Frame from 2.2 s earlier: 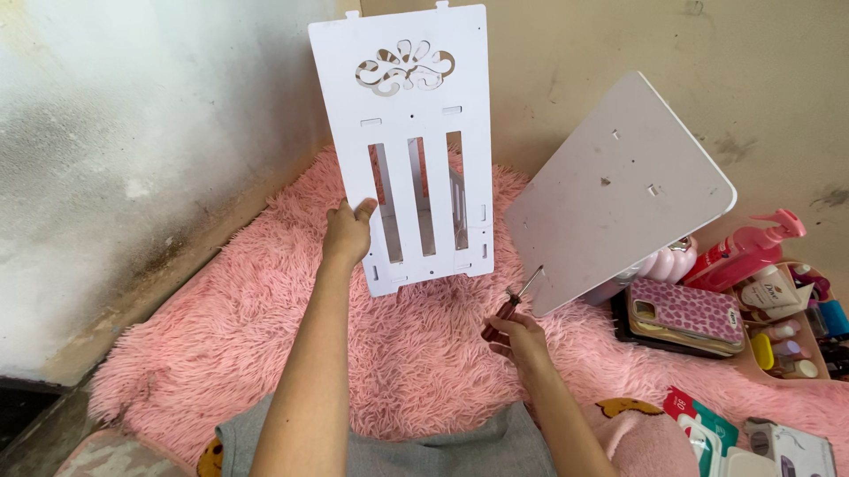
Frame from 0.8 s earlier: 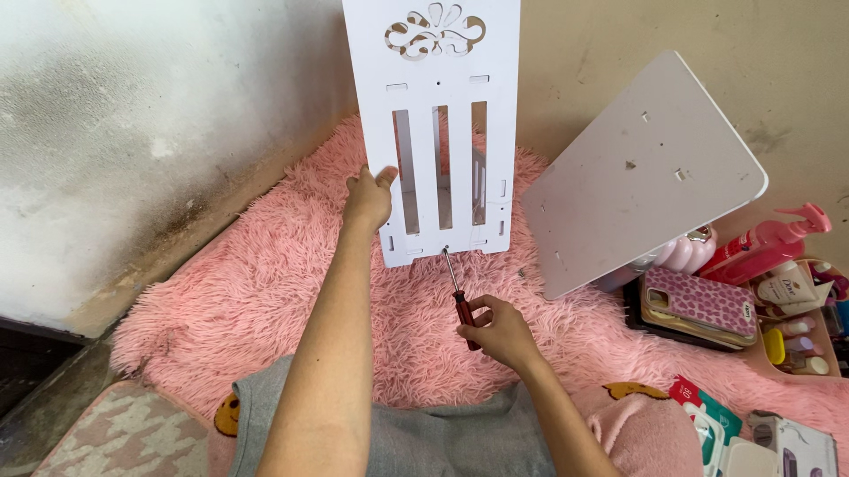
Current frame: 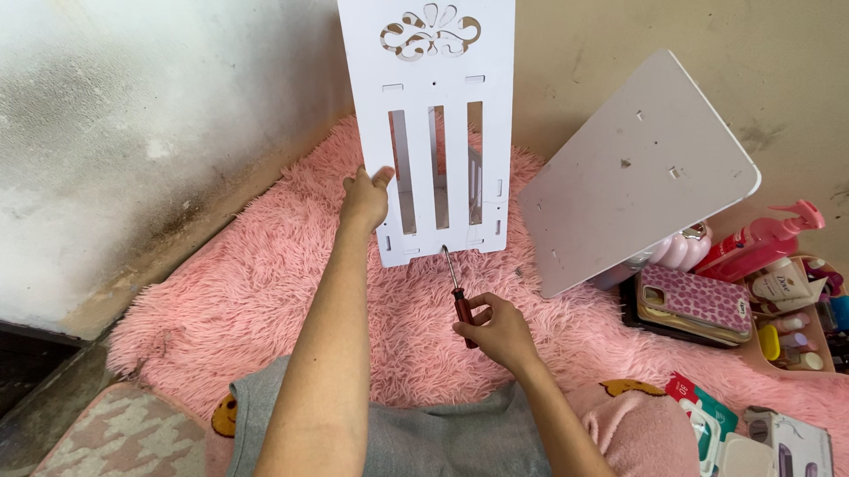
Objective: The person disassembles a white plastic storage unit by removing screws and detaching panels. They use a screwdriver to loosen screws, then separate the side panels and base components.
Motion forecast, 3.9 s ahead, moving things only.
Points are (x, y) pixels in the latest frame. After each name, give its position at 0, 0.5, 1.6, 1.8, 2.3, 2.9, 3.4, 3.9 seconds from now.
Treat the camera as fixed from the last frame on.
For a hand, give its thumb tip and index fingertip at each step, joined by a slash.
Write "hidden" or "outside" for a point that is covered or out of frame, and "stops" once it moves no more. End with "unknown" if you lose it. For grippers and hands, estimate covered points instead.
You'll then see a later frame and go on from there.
right hand: (459, 328)/(469, 309) (460, 326)/(473, 307) (464, 279)/(468, 289) (459, 290)/(467, 293) (459, 286)/(476, 281) (465, 291)/(474, 279) (466, 292)/(473, 283) (468, 297)/(467, 279)

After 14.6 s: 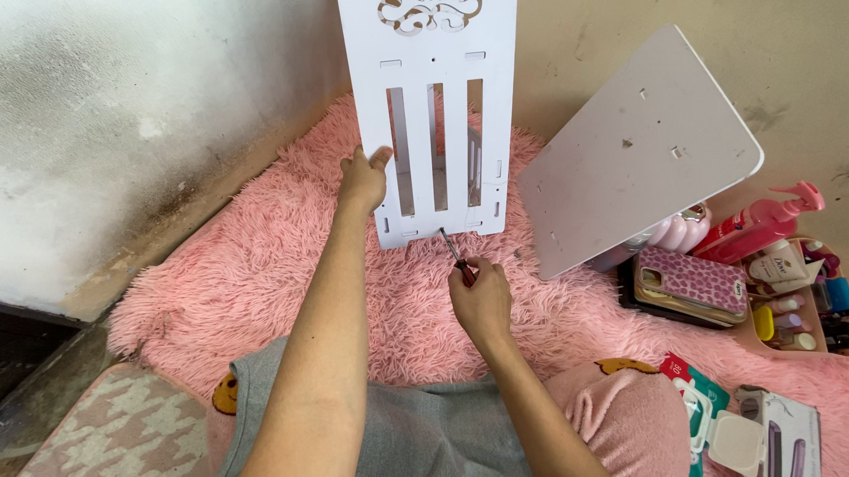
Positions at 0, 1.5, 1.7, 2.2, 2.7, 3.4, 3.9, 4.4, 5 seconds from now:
red-handled screwdriver: (462, 265) (466, 292) (468, 293) stops
right hand: (458, 273)/(469, 265) (471, 302)/(468, 289) (475, 303)/(470, 290) (471, 305)/(470, 291) (441, 240)/(452, 241) (436, 231)/(447, 233) stops

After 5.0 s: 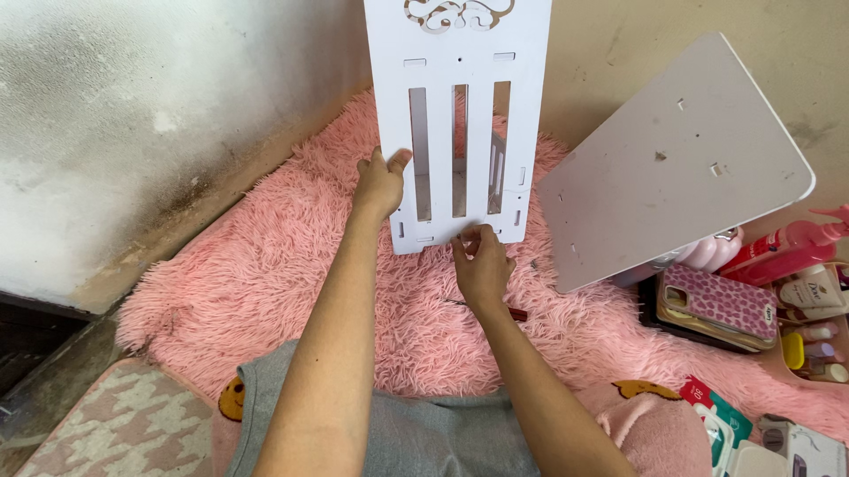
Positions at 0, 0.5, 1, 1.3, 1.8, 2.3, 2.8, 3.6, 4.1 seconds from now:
small screw: (459, 237) (458, 236) (458, 237) (458, 235) (458, 238) (457, 236) (458, 238) (479, 252) (509, 263)
right hand: (454, 241)/(466, 239) (454, 237)/(464, 244) (456, 243)/(465, 240) (452, 237)/(464, 246) (456, 243)/(465, 241) (450, 238)/(465, 245) (456, 245)/(466, 244) (478, 257)/(487, 255) (509, 266)/(519, 265)

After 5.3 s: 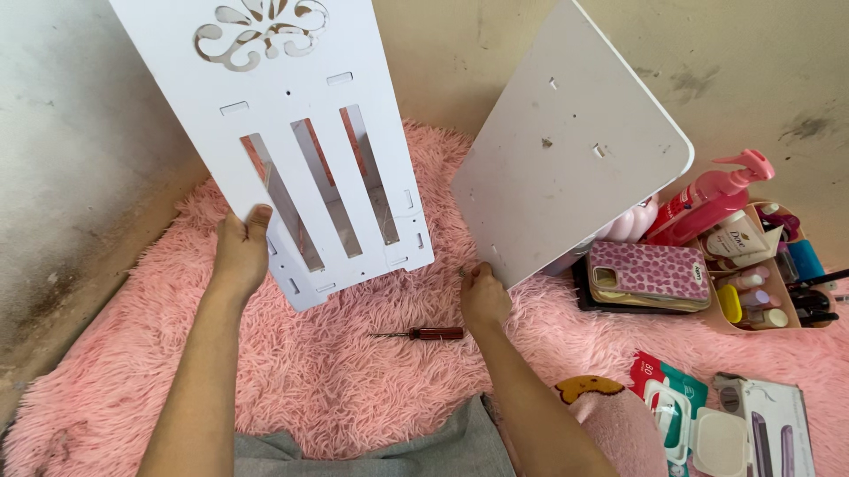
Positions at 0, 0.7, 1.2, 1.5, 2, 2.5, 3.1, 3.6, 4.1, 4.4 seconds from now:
white plastic storage unit: (305, 130) (339, 175) (345, 201) (348, 200) (342, 209) (344, 209) (347, 209) (345, 206) (359, 212) (364, 211)
left hand: (268, 200)/(271, 217) (300, 253)/(285, 250) (319, 300)/(308, 288) (304, 279)/(289, 276) (301, 267)/(277, 252) (301, 271)/(285, 263) (300, 274)/(293, 264) (301, 273)/(291, 261) (337, 294)/(321, 285) (266, 264)/(306, 255)
right hand: (469, 275)/(477, 276) (456, 295)/(460, 291) (450, 296)/(451, 287) (452, 260)/(460, 247) (407, 233)/(430, 212) (413, 235)/(424, 214) (424, 237)/(427, 216) (428, 228)/(431, 205) (453, 220)/(454, 188) (454, 222)/(457, 203)

